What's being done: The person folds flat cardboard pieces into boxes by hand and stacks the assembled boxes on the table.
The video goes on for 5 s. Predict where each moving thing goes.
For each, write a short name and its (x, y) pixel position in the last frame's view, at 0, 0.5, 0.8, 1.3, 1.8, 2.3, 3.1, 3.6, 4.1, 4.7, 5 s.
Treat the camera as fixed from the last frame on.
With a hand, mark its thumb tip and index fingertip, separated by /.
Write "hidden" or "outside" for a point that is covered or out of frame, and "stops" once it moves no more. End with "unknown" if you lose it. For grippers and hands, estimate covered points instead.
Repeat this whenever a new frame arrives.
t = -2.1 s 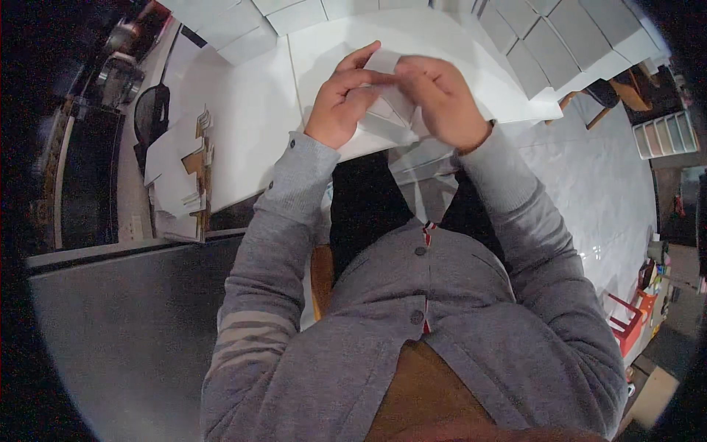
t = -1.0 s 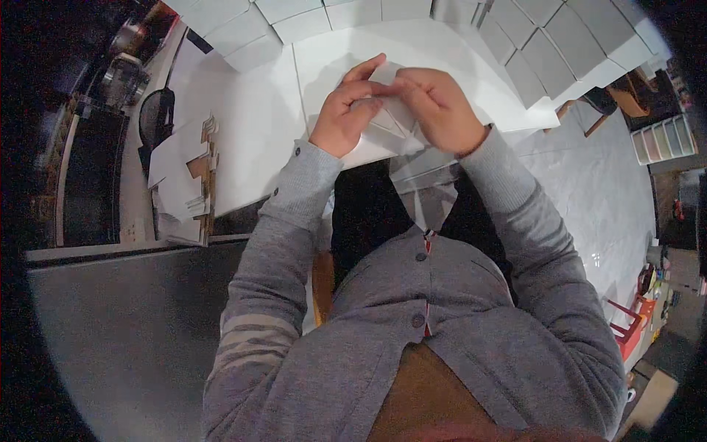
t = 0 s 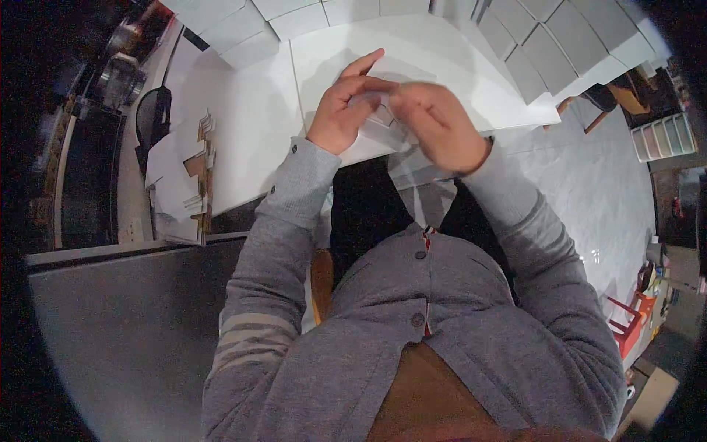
white cardboard box: (387, 110) (389, 99) (390, 103) (389, 99) (401, 99) (401, 98) (407, 100) (413, 105) (422, 111) (412, 107) (401, 114)
left hand: (373, 102)/(394, 91) (374, 105)/(395, 92) (371, 100)/(392, 76) (357, 88)/(361, 50) (375, 93)/(376, 67) (353, 82)/(362, 76) (364, 82)/(368, 78) (369, 89)/(371, 75) (377, 95)/(377, 81) (373, 93)/(374, 72) (376, 95)/(376, 64)
right hand: (395, 109)/(405, 126) (390, 127)/(397, 139) (398, 80)/(406, 80) (403, 113)/(403, 56) (431, 85)/(435, 54) (441, 89)/(447, 60) (431, 93)/(429, 39) (436, 86)/(432, 48) (436, 88)/(424, 67) (432, 96)/(413, 77) (421, 101)/(398, 84)

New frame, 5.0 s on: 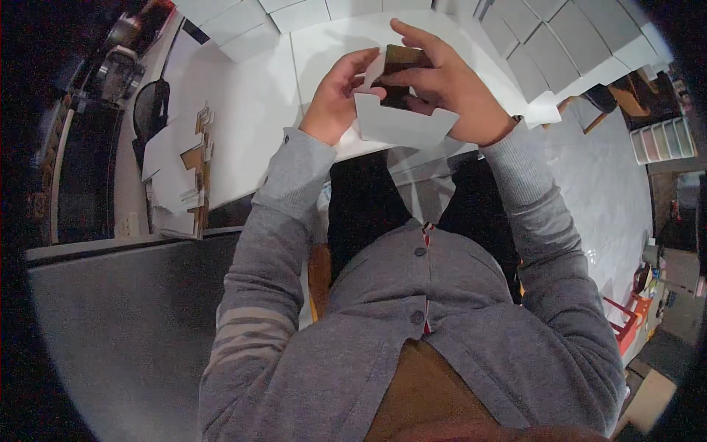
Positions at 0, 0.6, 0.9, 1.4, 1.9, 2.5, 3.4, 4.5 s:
white cardboard box: (402, 108) (398, 96) (397, 94) (396, 93) (401, 97) (395, 97) (388, 91) (388, 101)
left hand: (378, 89)/(378, 58) (365, 84)/(364, 56) (364, 78)/(365, 56) (357, 72)/(363, 58) (363, 87)/(359, 58) (372, 88)/(360, 52) (358, 70)/(359, 49) (361, 80)/(369, 64)
right hand: (423, 96)/(400, 78) (435, 83)/(426, 62) (433, 85)/(427, 68) (434, 76)/(421, 57) (439, 79)/(422, 56) (420, 87)/(394, 64) (409, 88)/(402, 67) (399, 102)/(403, 85)

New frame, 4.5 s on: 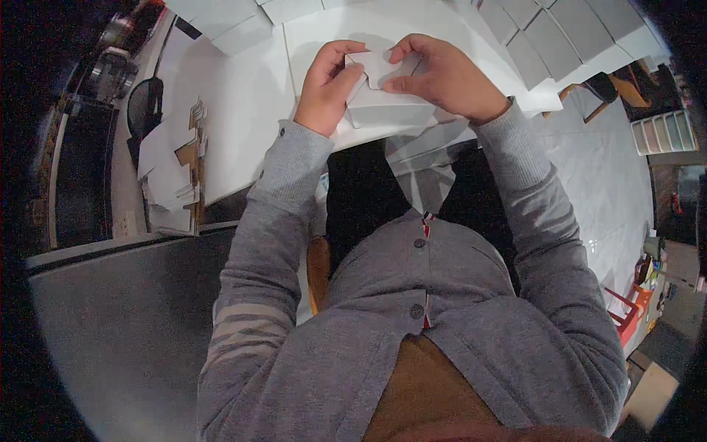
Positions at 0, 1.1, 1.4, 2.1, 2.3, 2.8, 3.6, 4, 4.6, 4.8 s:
white cardboard box: (384, 88) (390, 89) (393, 85) (367, 70) (367, 79) (372, 84) (373, 85) (378, 79) (379, 82) (381, 89)
left hand: (356, 68)/(364, 52) (358, 69)/(364, 48) (349, 55)/(360, 45) (315, 63)/(350, 54) (325, 62)/(350, 38) (363, 84)/(362, 35) (372, 94)/(364, 35) (367, 78)/(356, 31) (358, 68)/(353, 31) (364, 75)/(359, 35)
right hand: (396, 89)/(399, 72) (407, 94)/(405, 54) (413, 83)/(413, 49) (396, 68)/(359, 93) (406, 72)/(395, 75) (401, 84)/(424, 39) (409, 97)/(405, 44) (456, 82)/(466, 36) (429, 124)/(420, 110) (414, 126)/(404, 113)

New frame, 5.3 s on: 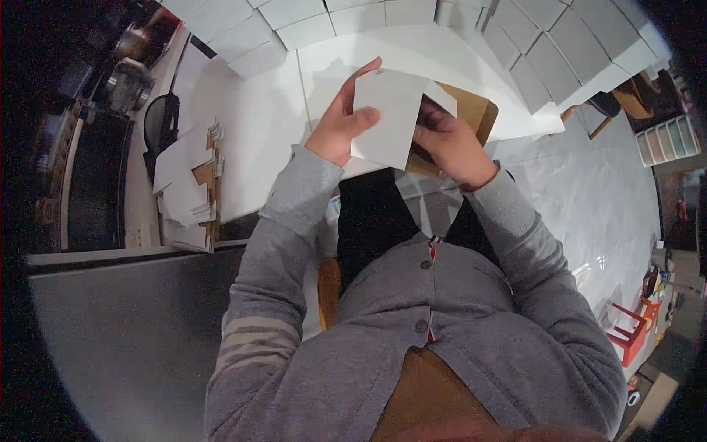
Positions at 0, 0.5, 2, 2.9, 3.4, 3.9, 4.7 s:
white cardboard box: (398, 117) (398, 119) (409, 128) (401, 130) (398, 126) (391, 120) (391, 123)
left hand: (383, 117)/(377, 67) (370, 99)/(381, 70) (387, 120)/(383, 86) (362, 120)/(371, 89) (353, 115)/(365, 87) (347, 110)/(362, 85) (348, 109)/(364, 84)
right hand: (409, 129)/(398, 103) (372, 131)/(368, 106) (400, 145)/(388, 121) (389, 122)/(373, 114) (377, 151)/(356, 118) (369, 139)/(349, 122) (379, 147)/(362, 121)

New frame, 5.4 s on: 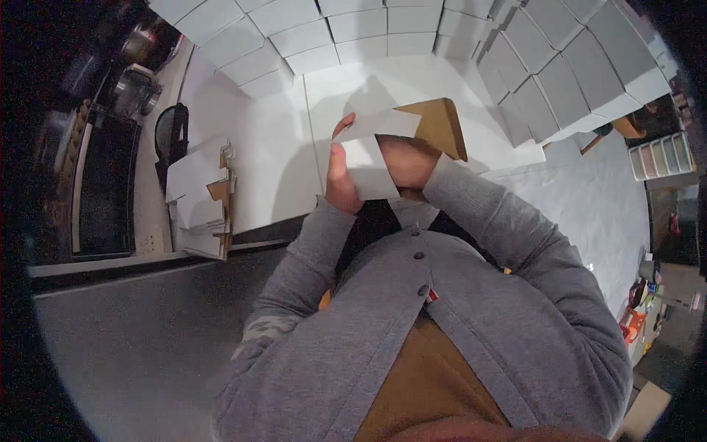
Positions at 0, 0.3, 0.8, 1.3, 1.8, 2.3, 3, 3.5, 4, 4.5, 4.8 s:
white cardboard box: (378, 152) (378, 150) (374, 139) (390, 125) (414, 148) (405, 151) (408, 158) (403, 153) (412, 150) stops
left hand: (334, 144)/(356, 118) (330, 136)/(360, 113) (308, 136)/(351, 114) (335, 137)/(356, 119) (358, 153)/(366, 138) (384, 144)/(385, 121) (380, 151)/(389, 129) (389, 159)/(382, 122) (409, 181)/(386, 118) (397, 168)/(386, 119) (394, 168)/(383, 119)
right hand: (356, 176)/(342, 149) (356, 158)/(351, 155) (434, 145)/(454, 112) (419, 148)/(428, 108) (444, 140)/(437, 109) (425, 138)/(418, 115) (441, 154)/(430, 134) (417, 179)/(420, 135) (416, 171)/(419, 133) (418, 175)/(418, 146) (423, 182)/(421, 148)

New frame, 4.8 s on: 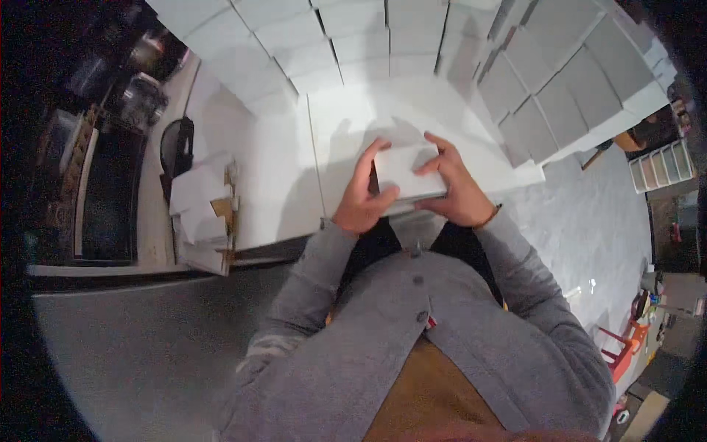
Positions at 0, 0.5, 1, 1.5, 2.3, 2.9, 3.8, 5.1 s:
white cardboard box: (409, 176) outside hidden hidden hidden hidden hidden hidden
flat white cardboard piece: (201, 207) (201, 207) (201, 207) (201, 207) (201, 207) (201, 207) (201, 217) (384, 179)
left hand: (393, 191)/(383, 142) (384, 181)/(379, 141) (414, 176)/(416, 142) (389, 176)/(384, 143) (378, 176)/(372, 150) (233, 206)/(215, 195) (233, 237)/(220, 232) (415, 237)/(413, 213)

